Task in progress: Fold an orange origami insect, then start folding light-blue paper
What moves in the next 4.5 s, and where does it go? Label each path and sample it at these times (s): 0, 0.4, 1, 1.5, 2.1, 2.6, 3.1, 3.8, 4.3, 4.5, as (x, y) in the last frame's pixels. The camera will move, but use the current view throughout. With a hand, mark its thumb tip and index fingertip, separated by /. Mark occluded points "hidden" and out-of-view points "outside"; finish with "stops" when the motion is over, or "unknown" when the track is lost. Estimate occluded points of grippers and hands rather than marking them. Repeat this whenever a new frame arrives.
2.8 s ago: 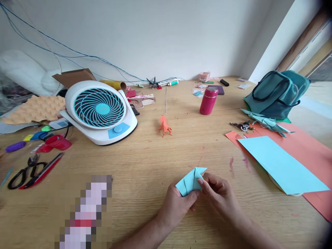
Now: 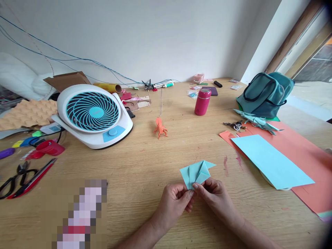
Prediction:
light-blue folded origami paper: (196, 174) (196, 175) (195, 176) (195, 176) (194, 182) (197, 211) (197, 208) (187, 190) (187, 186) (188, 186)
left hand: (198, 190)/(193, 199) (199, 192)/(193, 201) (200, 193)/(194, 201) (200, 193)/(192, 202) (193, 187)/(188, 188) (199, 195)/(187, 201) (200, 198)/(192, 200) (186, 179)/(178, 185) (184, 179)/(173, 166) (184, 182)/(177, 171)
right hand: (192, 186)/(198, 195) (194, 184)/(202, 198) (200, 177)/(205, 195) (204, 173)/(205, 195) (199, 178)/(204, 196) (194, 200)/(212, 209) (193, 194)/(208, 205) (193, 191)/(203, 202) (193, 185)/(188, 188) (194, 184)/(189, 186)

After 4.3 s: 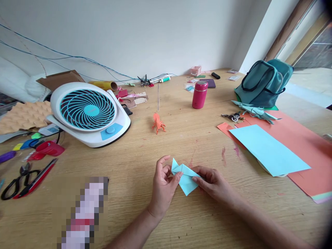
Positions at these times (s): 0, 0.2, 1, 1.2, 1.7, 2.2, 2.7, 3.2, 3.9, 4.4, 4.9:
left hand: (182, 172)/(172, 159) (182, 174)/(175, 164) (180, 182)/(185, 169) (181, 182)/(185, 169) (183, 183)/(189, 175) (184, 184)/(188, 179) (188, 185)/(191, 177) (186, 180)/(185, 170) (185, 182)/(185, 178) (184, 181)/(184, 181) (186, 183)/(190, 184)
right hand: (191, 176)/(187, 179) (192, 176)/(188, 178) (196, 172)/(192, 168) (195, 174)/(191, 170) (195, 176)/(191, 172) (196, 176)/(191, 173) (197, 177)/(190, 174) (201, 177)/(192, 173) (202, 175)/(199, 175) (202, 178)/(197, 175) (201, 181)/(196, 179)

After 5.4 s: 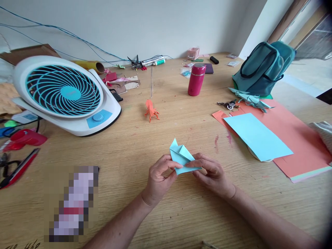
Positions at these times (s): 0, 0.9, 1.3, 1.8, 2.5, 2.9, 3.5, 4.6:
light-blue folded origami paper: (182, 158) (183, 156) (181, 155) (180, 154) (178, 154) (178, 154) (180, 151) (183, 160)
left hand: (179, 170)/(183, 170) (176, 168)/(178, 167) (177, 166)/(175, 166) (176, 166)/(175, 167) (176, 166)/(174, 168) (175, 168)/(175, 169) (178, 164)/(176, 166) (179, 163)/(178, 157)
right hand: (193, 169)/(185, 168) (191, 168)/(191, 163) (192, 167)/(193, 167) (192, 166)/(195, 167) (194, 162)/(197, 162) (195, 160)/(197, 160) (196, 157)/(199, 157) (190, 163)/(191, 165)

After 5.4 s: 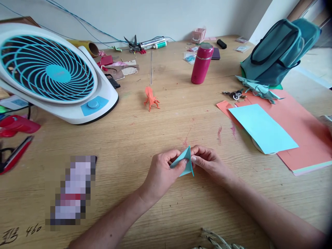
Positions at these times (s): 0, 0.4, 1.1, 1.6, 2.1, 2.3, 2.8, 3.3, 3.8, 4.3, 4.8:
light-blue folded origami paper: (184, 161) (185, 162) (184, 162) (185, 164) (183, 164) (184, 164) (185, 169) (189, 164) (186, 164) stops
left hand: (184, 161)/(180, 170) (185, 162)/(180, 172) (188, 164)/(189, 166) (187, 166)/(190, 168) (186, 168)/(187, 172) (188, 169)/(189, 169) (182, 152)/(184, 154) (178, 150)/(183, 148) (175, 148)/(181, 149) (173, 148)/(180, 148) (173, 147)/(178, 147)
right hand: (191, 157)/(190, 161) (189, 159)/(190, 160) (188, 158)/(190, 158) (189, 159)/(191, 160) (191, 156)/(191, 158) (190, 156)/(190, 157) (188, 157)/(187, 156) (195, 154)/(195, 156) (190, 158)/(190, 156) (191, 157)/(191, 156) (192, 156)/(190, 152)

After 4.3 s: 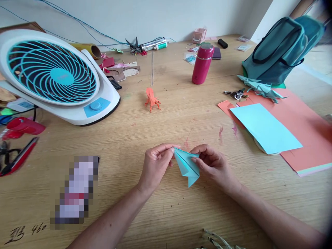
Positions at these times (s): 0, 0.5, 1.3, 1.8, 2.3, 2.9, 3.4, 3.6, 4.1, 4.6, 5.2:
light-blue folded origami paper: (187, 165) (187, 163) (193, 160) (192, 159) (191, 157) (192, 158) (191, 160) (191, 160) (192, 164) (191, 162) (190, 162)
left hand: (174, 149)/(181, 149) (174, 147)/(179, 147) (181, 153)/(185, 150) (181, 152)/(184, 149) (177, 148)/(177, 146) (179, 150)/(180, 147) (180, 153)/(182, 151) (178, 153)/(182, 152) (192, 162)/(195, 164) (191, 161)/(194, 161) (188, 160)/(193, 159)
right hand: (192, 158)/(192, 157) (193, 156)/(191, 152) (194, 151)/(192, 148) (196, 151)/(194, 152) (195, 151)/(194, 149) (197, 149)/(198, 152) (195, 151)/(196, 153) (196, 152)/(196, 154) (194, 159)/(190, 158) (196, 158)/(196, 161) (194, 158)/(193, 161)

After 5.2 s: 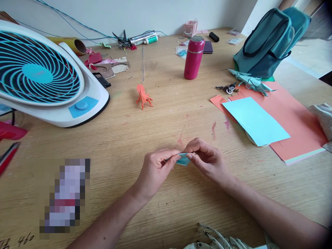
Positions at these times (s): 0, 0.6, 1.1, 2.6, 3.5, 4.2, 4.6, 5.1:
light-blue folded origami paper: (183, 159) (184, 160) (182, 162) (184, 156) (183, 157) (182, 171) (184, 165) (187, 163)
left hand: (181, 157)/(186, 156) (180, 157)/(183, 161) (178, 157)/(182, 161) (177, 153)/(179, 152) (173, 150)/(180, 152) (179, 165)/(183, 171) (178, 161)/(181, 167) (175, 159)/(177, 165)
right hand: (186, 155)/(186, 158) (188, 152)/(189, 158) (185, 155)/(186, 159) (193, 148)/(193, 154) (192, 151)/(192, 157) (188, 166)/(186, 170) (191, 160)/(192, 165) (193, 156)/(194, 161)

